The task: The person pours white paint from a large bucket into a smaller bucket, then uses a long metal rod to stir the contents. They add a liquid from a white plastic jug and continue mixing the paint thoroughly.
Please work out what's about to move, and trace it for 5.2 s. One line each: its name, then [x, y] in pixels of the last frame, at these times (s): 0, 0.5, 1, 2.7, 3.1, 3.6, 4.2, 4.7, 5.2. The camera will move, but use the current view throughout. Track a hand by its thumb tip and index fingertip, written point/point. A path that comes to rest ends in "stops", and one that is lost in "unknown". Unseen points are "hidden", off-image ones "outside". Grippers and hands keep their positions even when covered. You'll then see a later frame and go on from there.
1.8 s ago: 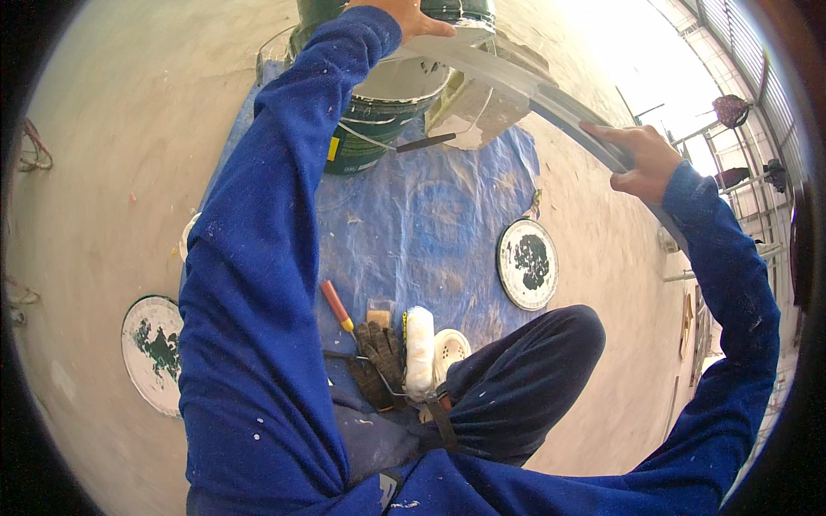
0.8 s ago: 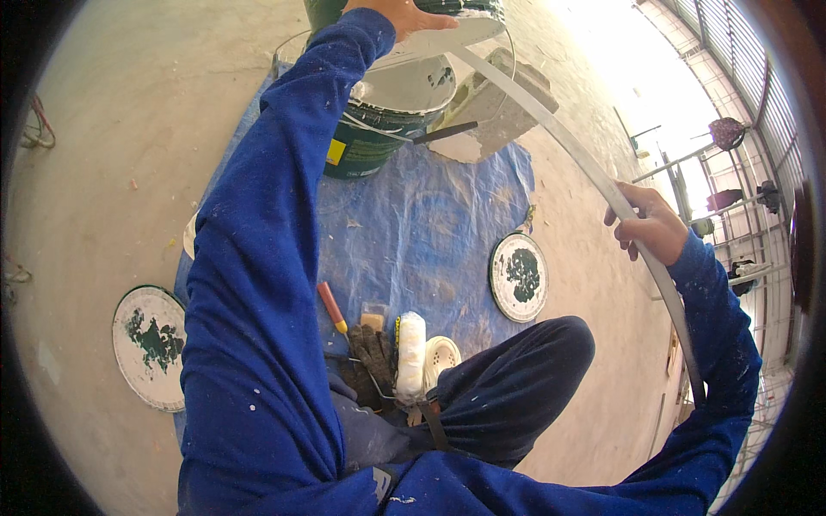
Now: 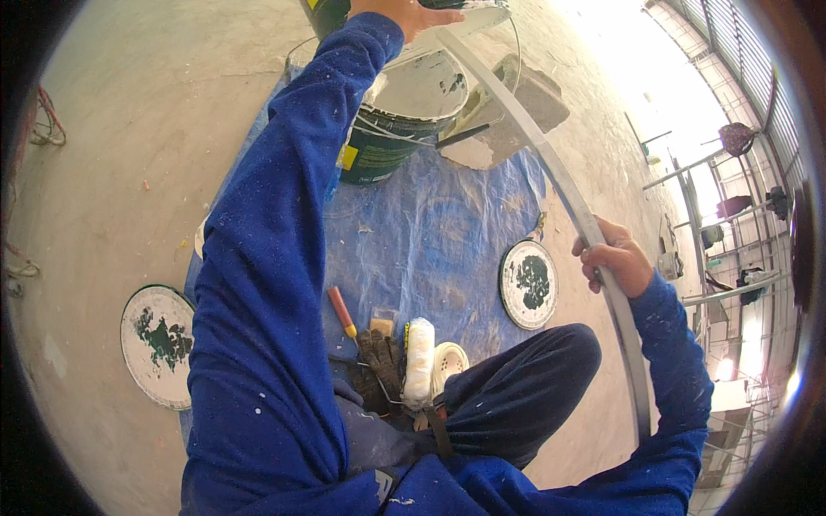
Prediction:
green paint bucket with smooth white interior: [423, 28] [418, 29] [405, 21] [394, 18] [385, 15] [370, 10] [364, 5] outside [223, 54]
long metal channel rod: [583, 222] [580, 233] [575, 237] [515, 192] [490, 186] [484, 201] [523, 185] [508, 203] [499, 198]
left hand: [456, 11]/outside [453, 10]/outside outside outside outside outside outside outside [179, 78]/[191, 87]
right hand: [590, 255]/[578, 242] [583, 259]/[571, 250] [576, 269]/[561, 255] [518, 258]/[524, 212] [491, 253]/[499, 208] [494, 267]/[496, 222] [521, 251]/[519, 215] [523, 287]/[514, 252] [519, 285]/[507, 254]

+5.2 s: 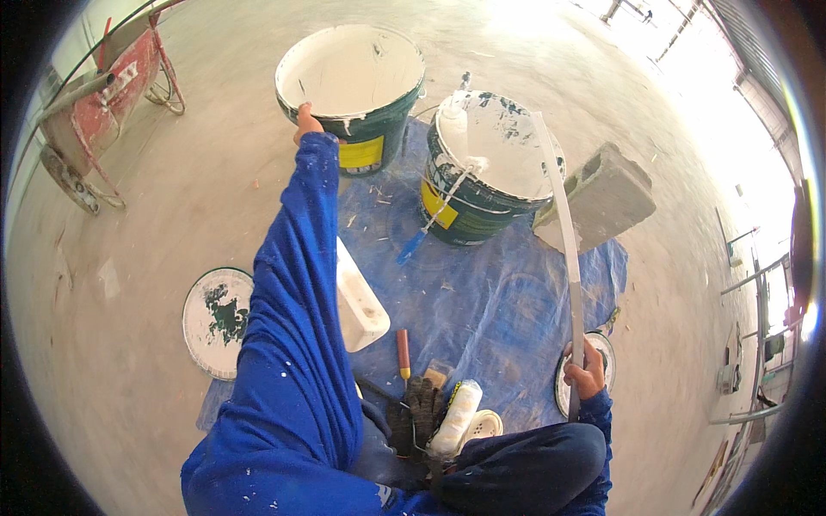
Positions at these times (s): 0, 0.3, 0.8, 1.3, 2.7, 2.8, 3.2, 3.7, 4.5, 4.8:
green paint bucket with smooth white interior: [351, 93] [343, 114] [338, 109] stops
long metal channel rod: [574, 284] [580, 281] [596, 272] [601, 297] [599, 278] [613, 283] [659, 285] [675, 222] [675, 113] [652, 61]
left hand: [309, 104]/[318, 114] [311, 109]/[312, 123] [262, 126]/[313, 107] [400, 111]/[404, 114] [404, 376]/[392, 363] [429, 460]/[423, 439] [670, 511]/[636, 514] [725, 216]/[728, 256] [662, 98]/[685, 127] [642, 68]/[666, 92]
right hand: [570, 371]/[569, 339] [575, 369]/[573, 344] [595, 360]/[593, 339] [602, 358]/[613, 307] [626, 349]/[626, 303] [640, 351]/[641, 305] [680, 316]/[653, 285] [689, 213]/[657, 229] [732, 34]/[725, 81] [723, 27]/[724, 67]

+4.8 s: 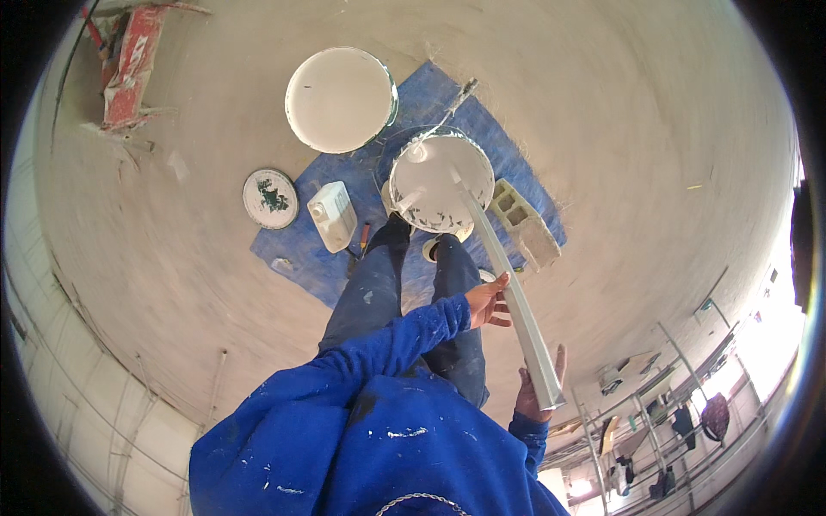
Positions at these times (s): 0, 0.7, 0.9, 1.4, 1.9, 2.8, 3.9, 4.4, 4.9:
long metal channel rod: [508, 284] [580, 260] [573, 251] [561, 243] [573, 247] [573, 275] [606, 338] [610, 331] [616, 322]
left hand: [503, 275]/[516, 290] [413, 143]/[408, 146] [421, 118]/[421, 116] [394, 135]/[401, 133] [451, 175]/[455, 164] [451, 227]/[442, 223] [427, 208]/[421, 202] [440, 213]/[438, 206] [415, 260]/[417, 249]
right hand: [538, 370]/[562, 348] [610, 303]/[637, 279] [616, 318]/[644, 288] [614, 322]/[639, 288] [608, 317]/[636, 282] [597, 329]/[627, 304] unknown

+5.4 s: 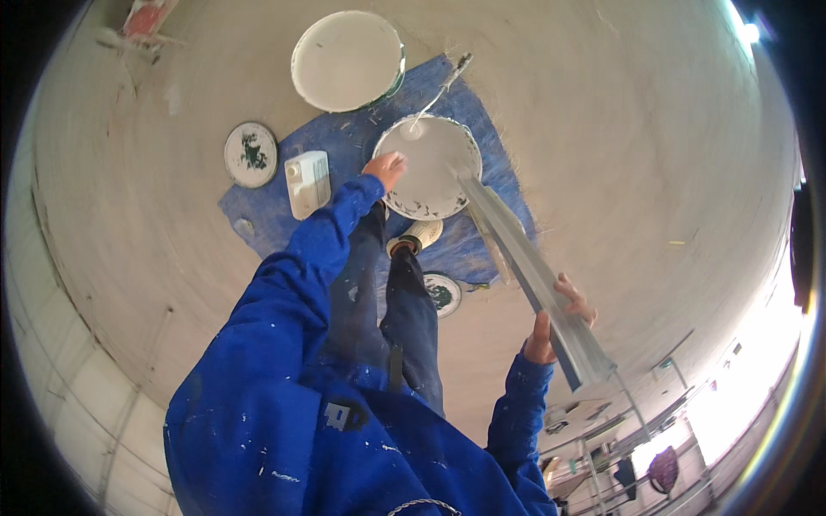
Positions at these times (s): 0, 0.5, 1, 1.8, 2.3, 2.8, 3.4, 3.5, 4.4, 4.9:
long metal channel rod: [536, 281] [501, 257] [506, 237] [496, 232] [496, 232] [496, 231] [490, 225] [490, 225] [473, 223] [492, 254]
large paint-covered roller: [434, 101] [434, 95] [425, 127] [325, 50] [395, 26] [386, 56] [353, 98] [353, 99] [320, 118] [317, 117]
left hand: [405, 164]/[400, 161] [456, 76]/[444, 71] [453, 88]/[447, 92] [322, 22]/[315, 25] [401, 31]/[390, 26] [391, 63]/[386, 56] [346, 119]/[357, 109] [345, 125]/[356, 115] [315, 144]/[320, 142] [290, 147]/[293, 135]
right hand: [544, 312]/[570, 305] [550, 348]/[561, 355] [542, 324]/[561, 330] [532, 305]/[556, 306] [523, 307]/[552, 313] [520, 302]/[548, 315] [515, 298]/[547, 304] [511, 296]/[544, 303] [495, 290]/[532, 291] [505, 307]/[541, 308]

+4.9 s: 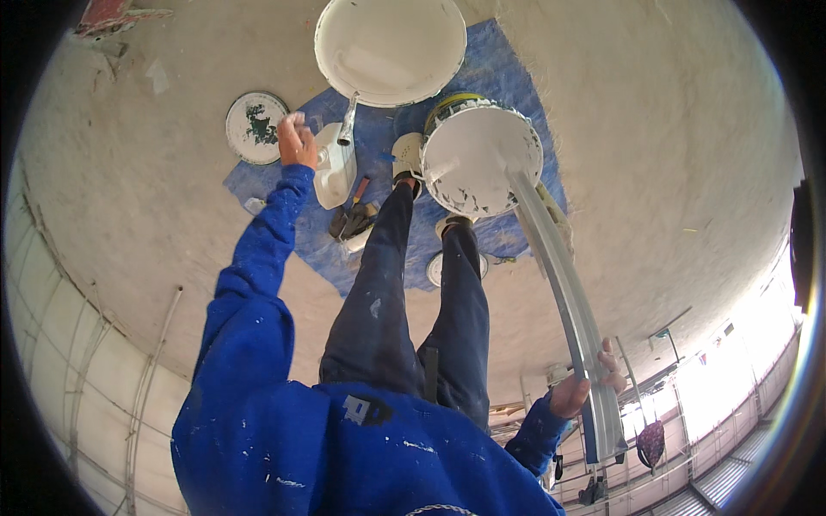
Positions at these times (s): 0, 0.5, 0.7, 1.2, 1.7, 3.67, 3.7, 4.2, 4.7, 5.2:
long metal channel rod: [577, 316] [595, 270] [602, 269] [590, 294] [584, 301] [562, 352] [548, 359] [380, 288] [370, 267] [350, 296]
small roller with blue handle: [419, 172] [412, 173] [413, 175] [412, 184] [390, 122] [399, 109] stops
left hand: [319, 136]/[321, 121] [381, 165]/[387, 152] [379, 189]/[383, 177] [369, 218]/[369, 204] [378, 177]/[369, 168] [543, 310]/[546, 297] [538, 310]/[541, 296] [434, 251]/[429, 242] [409, 233]/[402, 228] [376, 254]/[360, 242]
right hand: [587, 378]/[610, 372] [653, 412]/[667, 391] [656, 411]/[670, 390] [619, 367]/[636, 358] [608, 375]/[623, 370] [558, 426]/[584, 417] [548, 426]/[574, 418] [488, 377]/[511, 349] [515, 401]/[521, 381] [573, 102]/[566, 101]

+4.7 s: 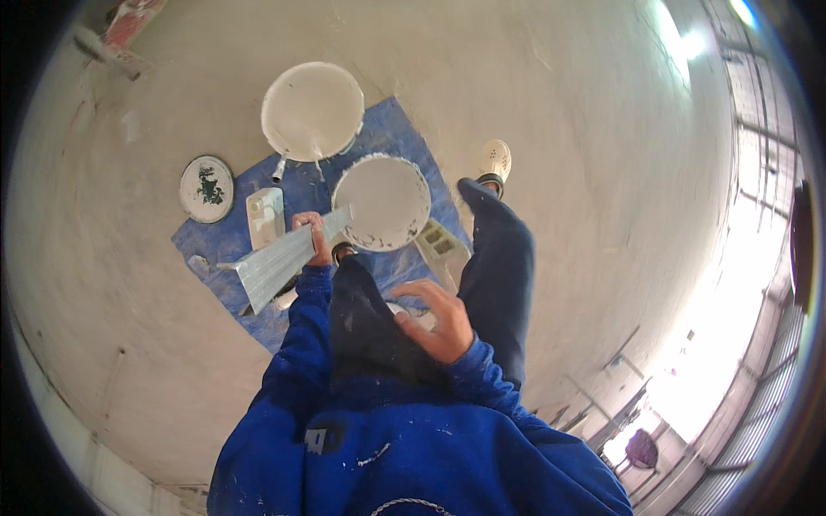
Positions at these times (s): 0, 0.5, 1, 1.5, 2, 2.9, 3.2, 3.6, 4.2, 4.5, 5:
long metal channel rod: [290, 253] [274, 265] [290, 245] [358, 170] [487, 215] [490, 192] [484, 207] [478, 212] [482, 215] [497, 203] [499, 204]
left hand: [317, 225]/[313, 222] [294, 236]/[284, 232] [288, 238]/[277, 233] [377, 190]/[355, 187] [463, 205]/[447, 196] [448, 182]/[433, 171] [460, 200]/[443, 190] [452, 202]/[434, 195] [455, 206]/[438, 198] [454, 190]/[438, 178] [458, 190]/[444, 177]
right hand: [405, 316]/[404, 292] [444, 141]/[440, 142] [410, 123]/[404, 122] [463, 171]/[447, 144] [542, 230]/[535, 213] [530, 226]/[540, 210] [532, 230]/[540, 211] [528, 233]/[537, 218] [532, 240]/[540, 221] [544, 236]/[556, 224] [553, 242]/[560, 228]

